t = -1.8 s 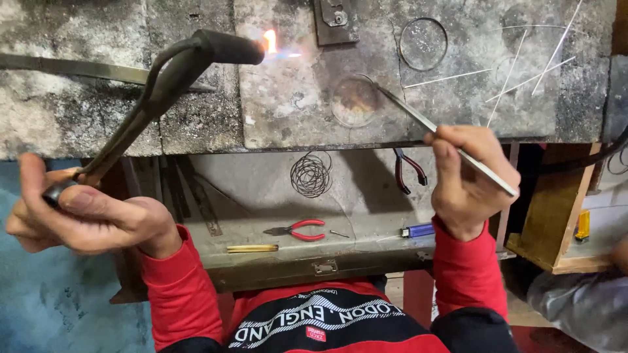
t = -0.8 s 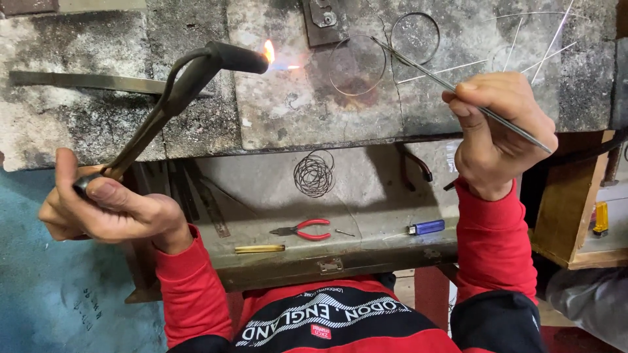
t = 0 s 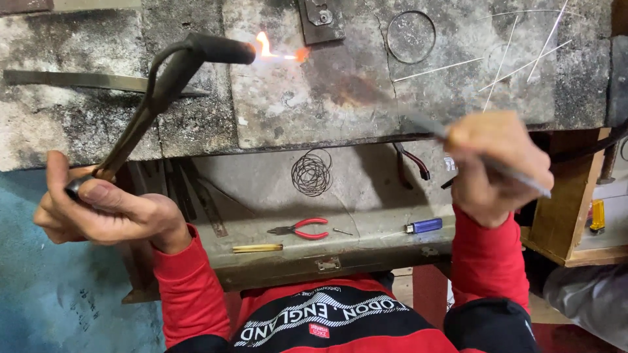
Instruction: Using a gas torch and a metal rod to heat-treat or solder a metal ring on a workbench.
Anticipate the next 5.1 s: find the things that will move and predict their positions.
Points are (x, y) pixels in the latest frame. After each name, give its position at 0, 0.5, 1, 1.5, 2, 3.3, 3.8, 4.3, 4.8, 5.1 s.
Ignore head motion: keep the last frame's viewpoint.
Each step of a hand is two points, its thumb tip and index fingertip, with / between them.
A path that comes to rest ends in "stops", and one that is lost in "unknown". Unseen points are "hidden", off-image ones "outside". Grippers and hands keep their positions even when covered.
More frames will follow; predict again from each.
gas torch: (141, 122) (142, 124) (152, 126) (150, 125) (157, 120) (213, 103) (207, 97) (208, 97) (207, 108) (223, 103)
long metal tweezers: (466, 149) (363, 176) (492, 119) (500, 87) (440, 78) (418, 143) (429, 128) (405, 111) (423, 123) (422, 124)
thin metal ring: (332, 119) (310, 173) hidden hidden hidden hidden hidden hidden hidden hidden
thin metal ring: (411, 37) (411, 37) (411, 37) (411, 37) (341, 84) (330, 73) (324, 72) stops
left hand: (81, 191)/(56, 154) (86, 195)/(59, 156) (90, 195)/(66, 156) (86, 195)/(62, 153) (83, 190)/(59, 151) (137, 160)/(98, 118) (131, 158)/(87, 120) (133, 158)/(97, 115) (132, 169)/(88, 132) (149, 158)/(111, 116)
right hand: (464, 138)/(453, 145) (360, 181)/(359, 175) (494, 111)/(494, 99) (501, 85)/(504, 75) (430, 82)/(432, 74) (422, 152)/(422, 141) (436, 136)/(440, 122) (408, 118)/(410, 108) (427, 134)/(430, 122) (428, 136)/(430, 122)

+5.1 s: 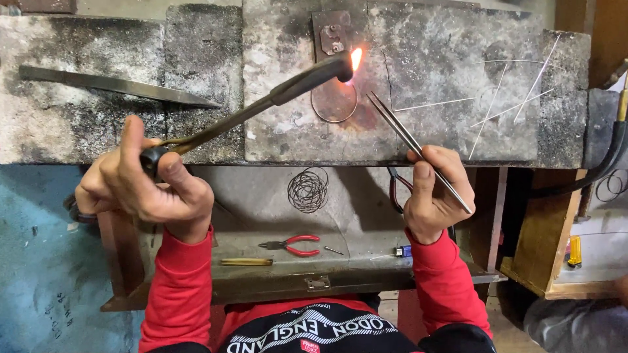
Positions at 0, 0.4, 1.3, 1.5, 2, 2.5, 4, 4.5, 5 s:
gas torch: (238, 118) (237, 119) (241, 129) (239, 128) (238, 140) (239, 146) (212, 128) (200, 128) (199, 133)
long metal tweezers: (420, 152) (420, 158) (405, 171) (405, 169) (402, 169) (404, 168) (405, 168) (394, 171) (398, 169)
left hand: (165, 163)/(132, 121) (165, 164)/(137, 122) (163, 168)/(141, 126) (161, 171)/(137, 128) (156, 181)/(134, 136) (158, 187)/(130, 144) (132, 183)/(107, 146) (116, 182)/(96, 147) (108, 182)/(93, 146)
right hand: (424, 164)/(427, 151) (420, 163)/(426, 158) (401, 172)/(403, 169) (401, 172)/(403, 169) (401, 172)/(405, 168) (403, 171)/(407, 167) (407, 174)/(410, 168) (394, 178)/(399, 172) (398, 174)/(401, 166)

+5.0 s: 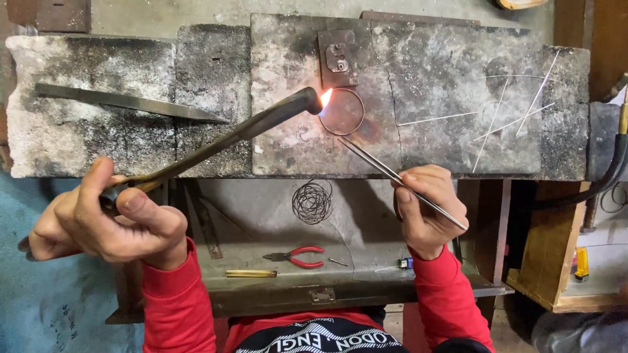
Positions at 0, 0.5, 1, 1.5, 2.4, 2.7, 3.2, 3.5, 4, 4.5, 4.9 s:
gas torch: (208, 150) (208, 145) (206, 161) (197, 149) (213, 159) (218, 163) (210, 157) (227, 167) (230, 165) (212, 150) (221, 142)
long metal tweezers: (402, 183) (401, 185) (404, 185) (397, 187) (411, 194) (408, 193) (402, 189) stops
left hand: (120, 200)/(105, 164) (133, 197)/(111, 163) (117, 210)/(104, 172) (119, 207)/(96, 170) (124, 207)/(113, 171) (133, 207)/(120, 168) (126, 205)/(110, 168) (142, 209)/(127, 169) (145, 207)/(130, 168) (134, 201)/(112, 166) (149, 196)/(124, 159)
right hand: (403, 188)/(405, 180) (400, 190)/(406, 185) (405, 191)/(411, 185) (396, 191)/(400, 187) (407, 194)/(412, 192) (402, 192)/(406, 190) stops

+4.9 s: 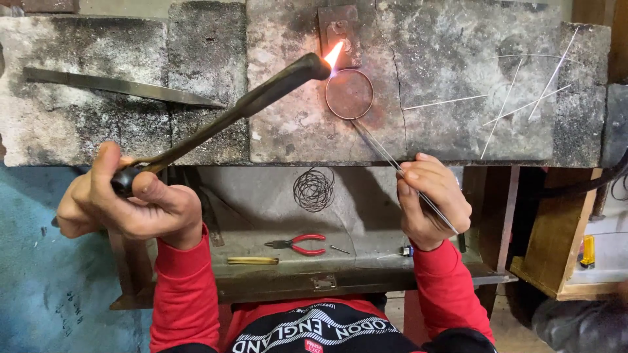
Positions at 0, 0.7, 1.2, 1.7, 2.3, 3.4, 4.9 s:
gas torch: (215, 127) (198, 140) (206, 147) (209, 143) (247, 115) (258, 134) (246, 124)
left hand: (139, 185)/(113, 146) (111, 198)/(91, 158) (118, 196)/(104, 157) (123, 192)/(109, 156) (173, 168)/(149, 133) (178, 174)/(164, 139) (171, 177)/(147, 144)

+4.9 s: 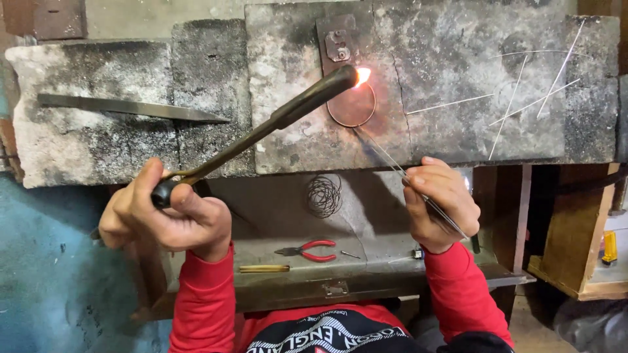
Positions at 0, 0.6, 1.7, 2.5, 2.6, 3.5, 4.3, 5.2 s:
gas torch: (250, 139) (261, 154) (229, 166) (229, 146) (231, 142) (221, 159) (213, 157) (251, 130)
left hand: (180, 197)/(156, 164) (181, 201)/(168, 163) (149, 210)/(139, 179) (159, 201)/(136, 171) (161, 199)/(138, 170) (139, 202)/(133, 176) (129, 211)/(119, 180) (181, 182)/(160, 155)

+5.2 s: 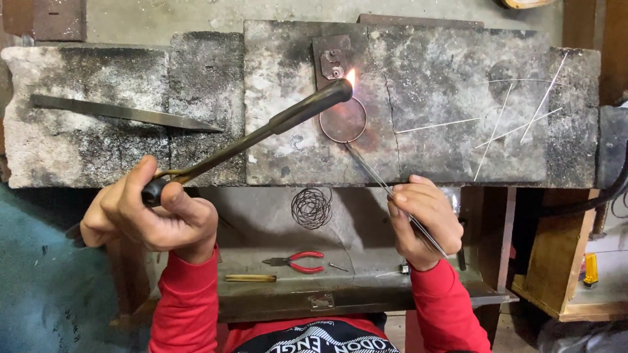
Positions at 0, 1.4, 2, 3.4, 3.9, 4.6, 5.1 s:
gas torch: (242, 143) (249, 169) (227, 164) (253, 138) (226, 135) (250, 143) (230, 148)
long metal tweezers: (397, 200) (397, 199) (397, 200) hidden hidden (451, 193) (430, 176)
left hand: (169, 193)/(149, 163) (167, 212)/(155, 175) (151, 216)/(136, 182) (181, 194)/(161, 160) (158, 197)/(140, 164) (178, 201)/(152, 165) (171, 209)/(140, 171)

